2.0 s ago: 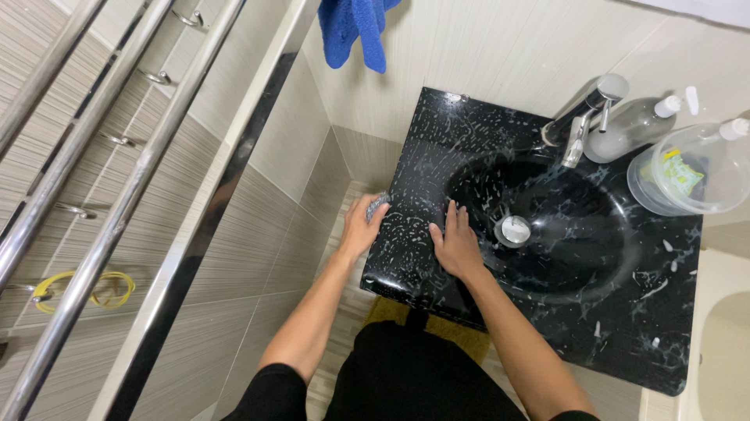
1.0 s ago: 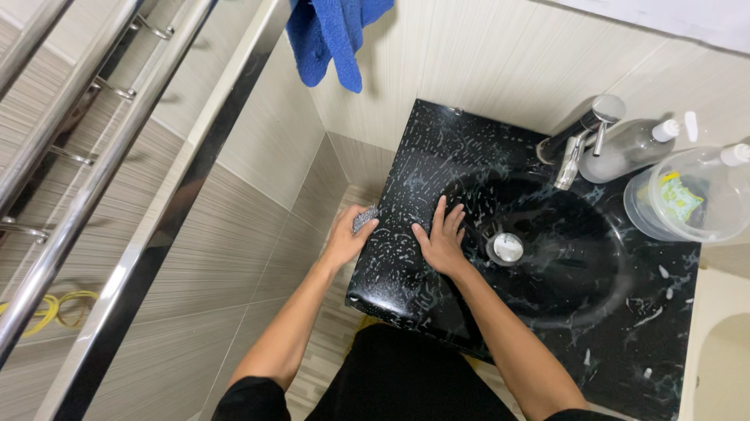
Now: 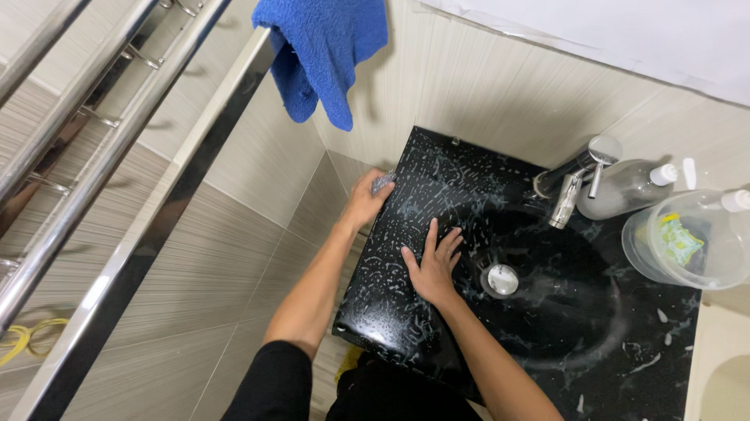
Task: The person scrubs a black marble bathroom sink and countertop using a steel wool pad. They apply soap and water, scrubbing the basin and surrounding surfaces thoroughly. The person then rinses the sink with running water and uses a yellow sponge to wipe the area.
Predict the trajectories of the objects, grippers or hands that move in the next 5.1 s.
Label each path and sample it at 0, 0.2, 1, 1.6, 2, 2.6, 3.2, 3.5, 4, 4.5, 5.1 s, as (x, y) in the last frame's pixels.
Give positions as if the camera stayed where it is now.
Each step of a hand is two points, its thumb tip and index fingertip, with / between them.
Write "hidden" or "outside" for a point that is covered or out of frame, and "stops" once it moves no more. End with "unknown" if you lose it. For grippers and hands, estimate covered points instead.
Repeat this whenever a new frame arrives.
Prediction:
steel wool pad: (382, 184) (379, 194) (404, 136) (377, 208) (342, 297) (326, 344) (341, 363) (421, 393) (366, 370) (494, 407) (414, 362)
left hand: (391, 185)/(386, 180) (387, 198)/(381, 191) (410, 138)/(406, 131) (387, 207)/(382, 198) (356, 295)/(353, 283) (336, 338)/(333, 327) (358, 353)/(342, 347) (436, 385)/(420, 375) (377, 357)/(370, 347) (496, 411)/(503, 396) (406, 360)/(415, 348)
right hand: (404, 249)/(438, 220) (404, 248)/(438, 219) (402, 250)/(436, 221) (407, 247)/(440, 218) (409, 259)/(436, 228) (425, 324)/(441, 292) (496, 366)/(498, 347) (519, 383)/(522, 359) (543, 391)/(544, 370) stops

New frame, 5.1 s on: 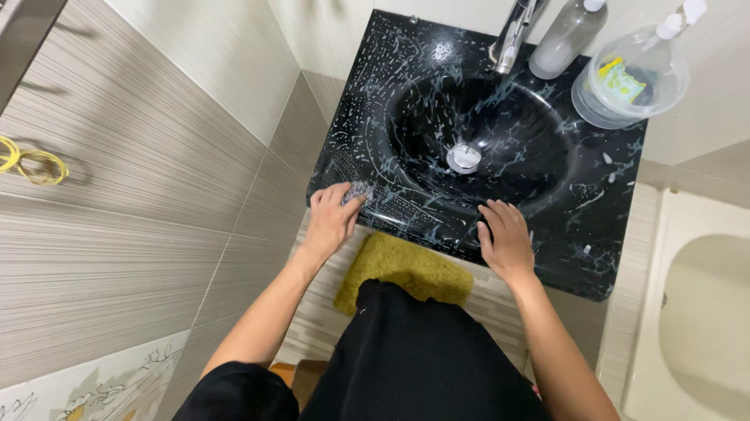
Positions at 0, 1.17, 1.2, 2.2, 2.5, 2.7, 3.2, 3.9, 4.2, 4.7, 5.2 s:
steel wool pad: (355, 193) (390, 42) (393, 40) (523, 217) (562, 225) (562, 230) (562, 230) (562, 230) (562, 230) (562, 230) (549, 233)
yellow sponge: (620, 81) (620, 81) (620, 81) (620, 81) (620, 81) (620, 81) (599, 93) (633, 87) (507, 199) (448, 228) (448, 223)
left hand: (357, 208)/(362, 195) (393, 59)/(399, 43) (395, 57)/(400, 41) (500, 211)/(503, 197) (544, 227)/(547, 206) (525, 214)/(525, 198) (437, 199)/(437, 185) (436, 199)/(436, 187) (456, 197)/(457, 170) (437, 226)/(442, 212) (419, 200)/(421, 192)
right hand: (480, 223)/(482, 207) (478, 227)/(486, 210) (477, 227)/(485, 211) (541, 226)/(554, 217) (573, 230)/(590, 219) (591, 213)/(608, 202) (590, 115)/(600, 98) (650, 85)/(640, 84) (508, 195)/(501, 188) (456, 230)/(465, 212) (520, 243)/(572, 222)

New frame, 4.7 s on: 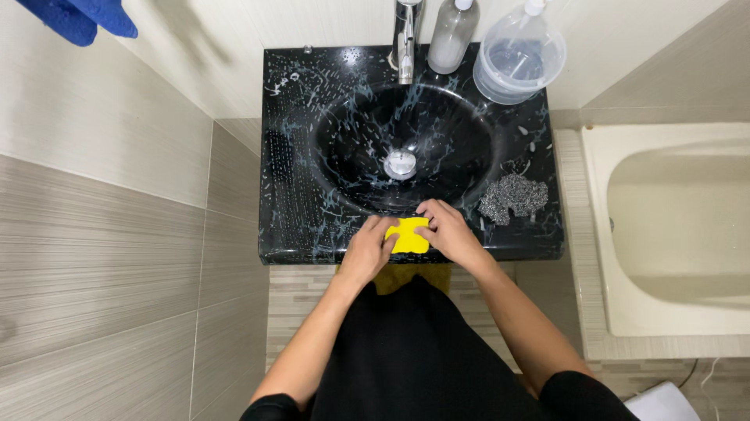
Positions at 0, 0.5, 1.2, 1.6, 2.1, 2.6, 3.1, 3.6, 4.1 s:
steel wool pad: (513, 198) (499, 201) (500, 203) (505, 197) (532, 46) (503, 65) (511, 59) stops
left hand: (397, 235)/(396, 221) (371, 217)/(371, 208) (425, 198)/(438, 184) (494, 204)/(496, 186) (406, 165)/(402, 148) (373, 194)/(371, 179) (378, 196)/(375, 181) (378, 198)/(376, 186) (377, 198)/(376, 189)
right hand: (416, 230)/(418, 210) (478, 219)/(516, 183) (487, 222)/(508, 194) (497, 219)/(507, 192) (536, 70)/(540, 49) (513, 64)/(510, 48) (430, 39)/(424, 40) (438, 24)/(447, 17) (402, 176)/(406, 162)

